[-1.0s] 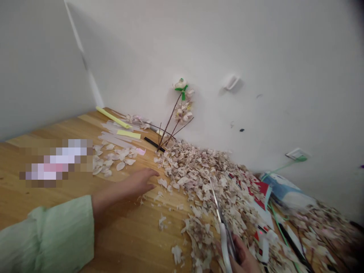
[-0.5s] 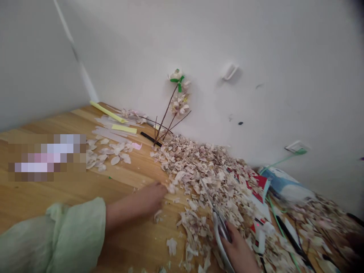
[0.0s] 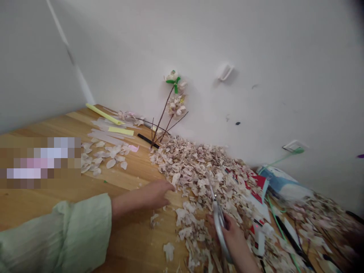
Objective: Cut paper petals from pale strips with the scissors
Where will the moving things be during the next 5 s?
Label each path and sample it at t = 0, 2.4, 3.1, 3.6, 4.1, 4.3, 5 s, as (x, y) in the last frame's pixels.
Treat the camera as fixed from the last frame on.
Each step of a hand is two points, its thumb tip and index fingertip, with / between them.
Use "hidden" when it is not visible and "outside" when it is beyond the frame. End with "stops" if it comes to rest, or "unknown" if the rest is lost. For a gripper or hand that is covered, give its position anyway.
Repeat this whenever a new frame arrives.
scissors with white-grey handles: (216, 206) (180, 181) (184, 183) (181, 180) (183, 180) (180, 181) (177, 180)
pale papery petal piece: hidden (168, 187) (169, 190) (169, 192) (168, 197) (168, 193) (165, 196)
left hand: (166, 202)/(175, 194) (172, 191)/(167, 176) (171, 194)/(168, 178) (171, 194)/(168, 175) (170, 197)/(169, 182) (167, 193)/(165, 178) (165, 194)/(163, 179)
right hand: (212, 219)/(211, 217) (172, 193)/(176, 186) (172, 192)/(178, 187) (170, 190)/(178, 185) (171, 187)/(178, 185) (168, 190)/(175, 188) (170, 194)/(175, 187)

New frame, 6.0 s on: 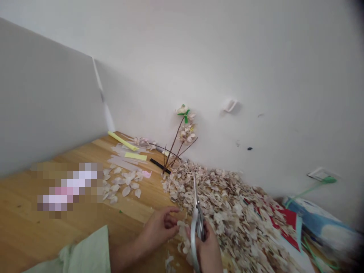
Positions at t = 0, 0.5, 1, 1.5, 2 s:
scissors with white-grey handles: (196, 214) (196, 213) (194, 207) (190, 209) (199, 211)
pale papery petal piece: (183, 230) (181, 227) (181, 225) stops
left hand: (181, 229)/(179, 212) (182, 227)/(177, 212) (180, 227)/(175, 210) (181, 221)/(176, 210) (181, 223)/(178, 211)

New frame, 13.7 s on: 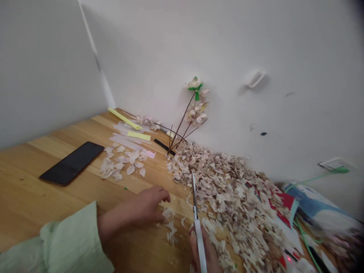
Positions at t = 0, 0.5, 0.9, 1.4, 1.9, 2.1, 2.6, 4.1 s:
scissors with white-grey handles: hidden (194, 217) (198, 208) (205, 193) (193, 187) (192, 186) (190, 185) (194, 186)
small pale papery petal piece: (167, 214) (168, 214) (179, 202) (180, 198) (176, 191) (174, 190) (171, 189) (167, 189)
left hand: (165, 215)/(170, 203) (163, 214)/(173, 211) (177, 192)/(178, 186) (174, 194)/(178, 188) (172, 193)/(177, 189) (171, 189)/(174, 187) (169, 186)/(169, 190) (171, 184)/(165, 178)

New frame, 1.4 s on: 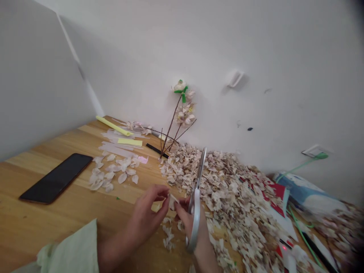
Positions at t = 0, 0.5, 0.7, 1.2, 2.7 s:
scissors with white-grey handles: (197, 194) (185, 189) (185, 188) (183, 188) (186, 188)
small pale papery petal piece: (172, 202) (169, 195) (168, 194) (164, 194) (160, 195)
left hand: (167, 199)/(169, 192) (164, 198)/(169, 193) (164, 194)/(167, 192) (161, 191)/(162, 196) (162, 189)/(156, 183)
right hand: (175, 200)/(180, 201) (170, 198)/(179, 194) (171, 198)/(178, 195) (169, 199)/(176, 196) (168, 195)/(177, 196)

